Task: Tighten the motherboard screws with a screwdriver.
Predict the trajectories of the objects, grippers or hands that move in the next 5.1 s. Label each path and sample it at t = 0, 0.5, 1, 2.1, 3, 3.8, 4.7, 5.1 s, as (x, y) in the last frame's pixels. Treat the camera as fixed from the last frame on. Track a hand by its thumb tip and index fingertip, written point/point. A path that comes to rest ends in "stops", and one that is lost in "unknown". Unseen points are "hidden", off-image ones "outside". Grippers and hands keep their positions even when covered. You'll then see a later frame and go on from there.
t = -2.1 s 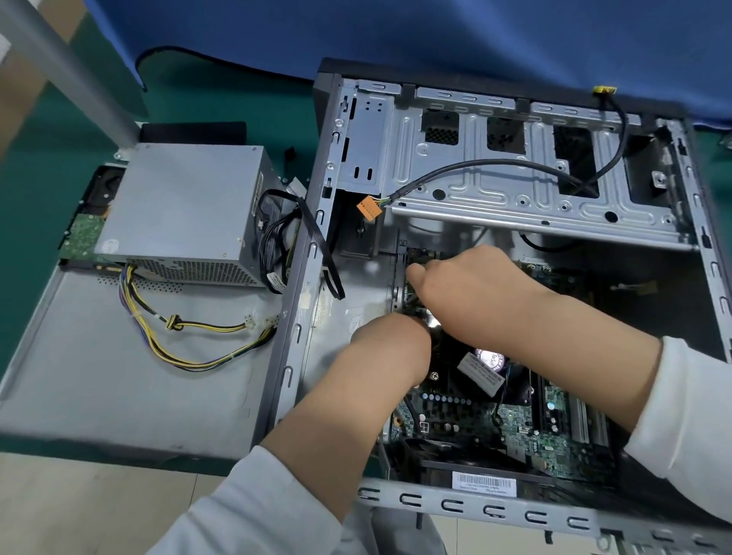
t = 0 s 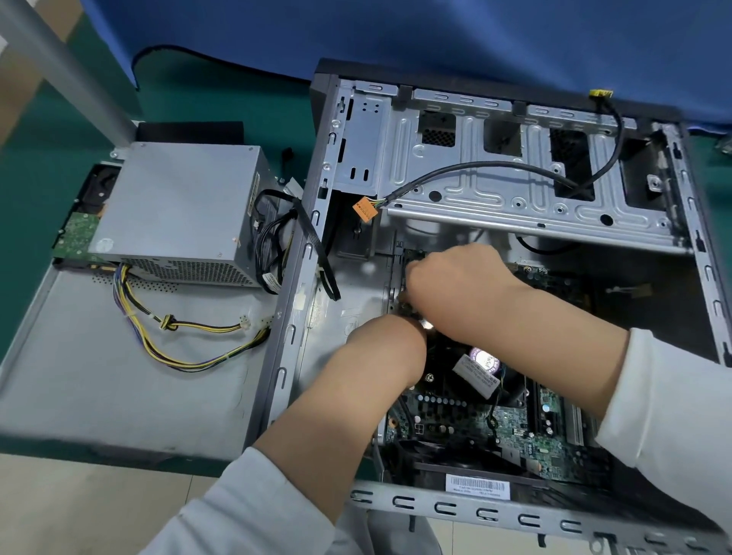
left hand: (391, 354)/(396, 349) (389, 354)/(390, 356) (390, 352)/(392, 348) (390, 356)/(395, 353) (395, 349)/(399, 350) (392, 350)/(399, 353) (406, 312)/(404, 305) (402, 312)/(403, 311)
right hand: (439, 278)/(429, 284) (435, 279)/(415, 276) (429, 279)/(419, 271) (437, 274)/(411, 281) (439, 277)/(403, 282) (439, 278)/(428, 277) (439, 282)/(409, 278) (431, 283)/(417, 281)

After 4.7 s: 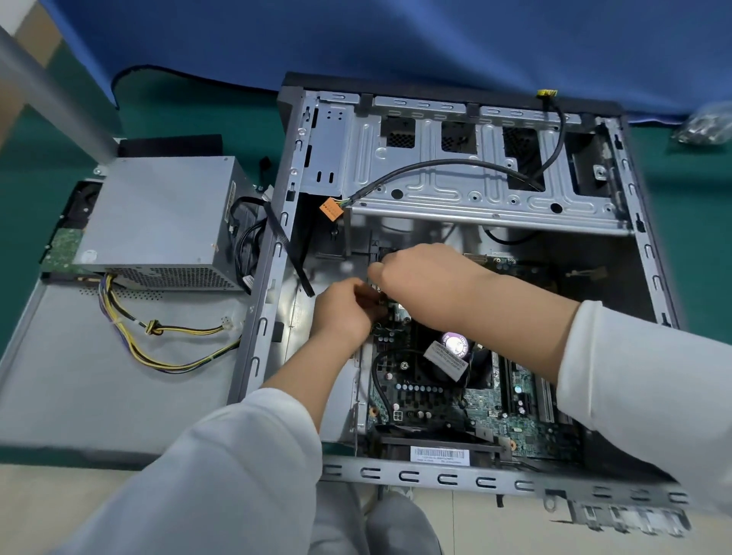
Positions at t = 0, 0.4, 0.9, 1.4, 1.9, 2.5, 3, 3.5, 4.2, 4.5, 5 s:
silver pen-style screwdriver: hidden hidden hidden (383, 294) (447, 279) (442, 277) (448, 280) (448, 282) (445, 264) (448, 263) (446, 272)
left hand: (382, 306)/(380, 300) (379, 307)/(379, 306) (385, 298)/(371, 311) (374, 300)/(377, 292) (388, 302)/(384, 300) (357, 304)/(361, 296) (370, 312)/(365, 306) (340, 317)/(361, 309) (372, 264)/(375, 263) (389, 264)/(401, 259) (391, 270)/(401, 269)
right hand: (407, 274)/(380, 272) (400, 276)/(389, 275) (405, 279)/(366, 275) (409, 276)/(385, 272) (444, 276)/(441, 276) (441, 273)/(437, 274) (444, 276)/(442, 277) (443, 278)/(440, 279) (441, 263)/(445, 261) (441, 263)/(445, 258) (437, 268)/(439, 272)

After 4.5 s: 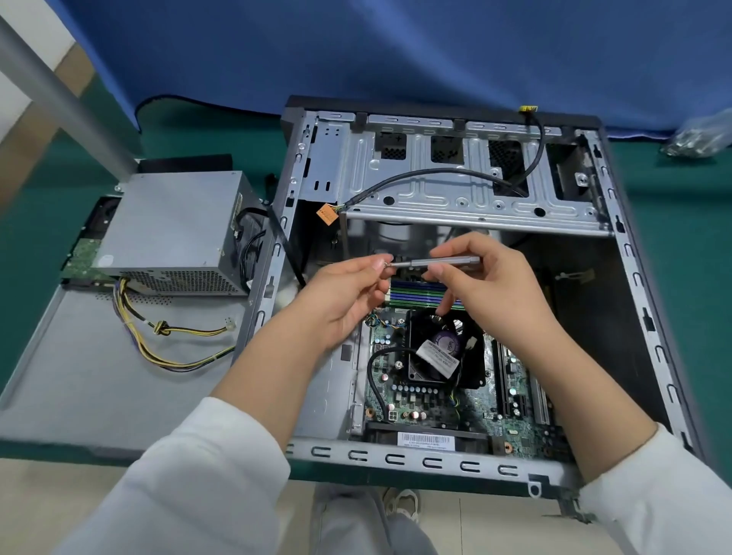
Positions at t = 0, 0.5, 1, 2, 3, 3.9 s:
left hand: (384, 266)/(395, 262) (385, 273)/(395, 271) (384, 266)/(380, 257) (359, 321)/(360, 321) stops
right hand: (431, 263)/(433, 258) (426, 267)/(428, 270) (421, 272)/(426, 274) (395, 279)/(376, 271) (391, 277)/(379, 271) (397, 273)/(388, 272)

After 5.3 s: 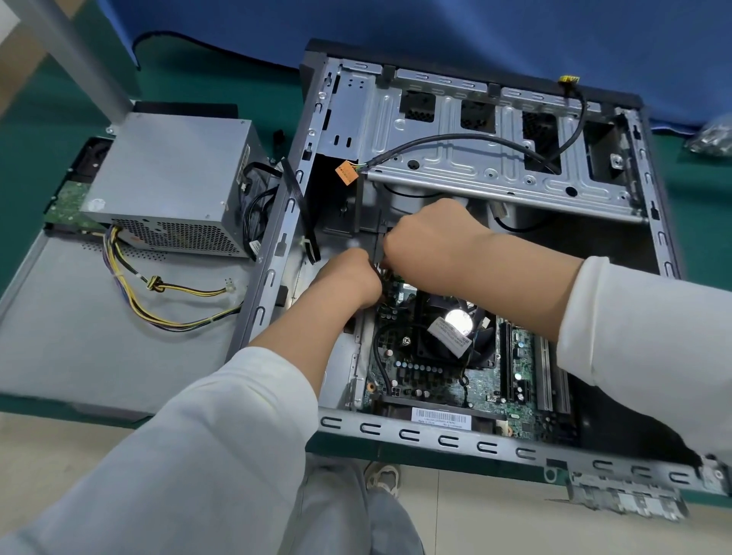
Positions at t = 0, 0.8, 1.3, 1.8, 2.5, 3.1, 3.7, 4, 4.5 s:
silver pen-style screwdriver: hidden hidden hidden (459, 256) hidden hidden hidden hidden (406, 252)
left hand: (368, 293)/(364, 287) (366, 284)/(364, 284) (364, 283)/(379, 275) (381, 290)/(378, 283) (373, 281)/(388, 275) (385, 275)/(382, 278) (389, 276)/(382, 277) (388, 276)/(383, 275) (370, 273)/(369, 264)
right hand: (413, 242)/(420, 257) (383, 250)/(394, 252) (389, 246)/(414, 259) (453, 249)/(453, 257) (389, 246)/(403, 246) (403, 247)/(393, 252) (393, 243)/(383, 248) (394, 239)/(409, 244) (378, 238)/(378, 255)

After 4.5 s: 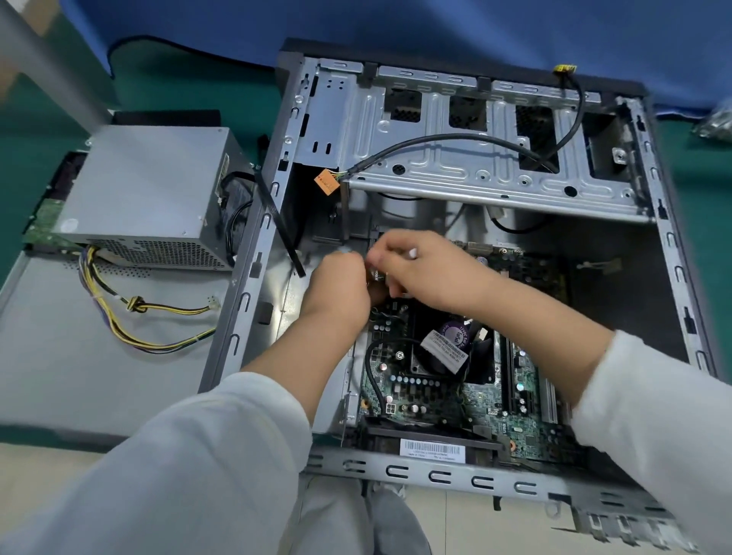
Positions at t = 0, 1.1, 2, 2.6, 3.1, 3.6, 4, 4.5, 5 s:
silver pen-style screwdriver: (396, 263) (457, 279) (564, 234) (555, 230) (491, 58) outside (302, 6) stops
small silver screw: hidden hidden (427, 232) (426, 228) hidden hidden hidden (214, 141) hidden
left hand: (361, 283)/(360, 273) (381, 313)/(378, 334) (431, 251)/(434, 230) (428, 239)/(440, 223) (375, 113)/(388, 94) (204, 97)/(214, 98) (240, 137)/(244, 141) (200, 123)/(207, 122) (218, 149)/(225, 146)
right hand: (366, 249)/(367, 267) (463, 386)/(458, 332) (556, 205)/(507, 200) (515, 235)/(540, 222) (463, 53)/(430, 43) outside (285, 2)/outside (283, 3)/(270, 0) (282, 7)/(270, 4)

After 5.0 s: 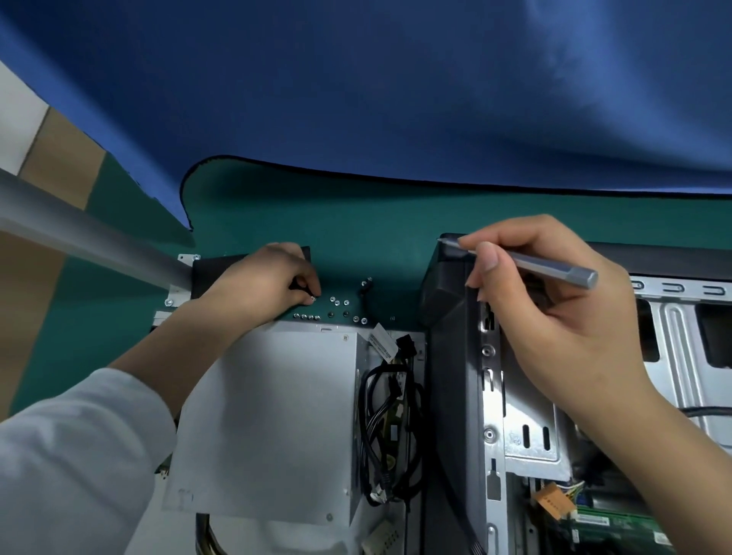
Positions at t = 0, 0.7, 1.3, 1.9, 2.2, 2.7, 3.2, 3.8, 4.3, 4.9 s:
silver pen-style screwdriver: (518, 260) (517, 259) (514, 260) (512, 260) (510, 260) (511, 260) (512, 259) (614, 377) hidden hidden
left hand: (313, 298)/(320, 293) (335, 302)/(339, 294) (341, 302)/(347, 297) (361, 295)/(366, 296) (391, 309)/(398, 309) (373, 302)/(390, 302) (394, 325)/(401, 320) (429, 327)/(431, 324) unknown
right hand: (478, 246)/(461, 246) (481, 246)/(463, 247) (478, 248)/(460, 249) (474, 246)/(456, 249) (476, 245)/(459, 247) (475, 247)/(458, 250) (477, 246)/(459, 248) (561, 361)/(542, 348) unknown

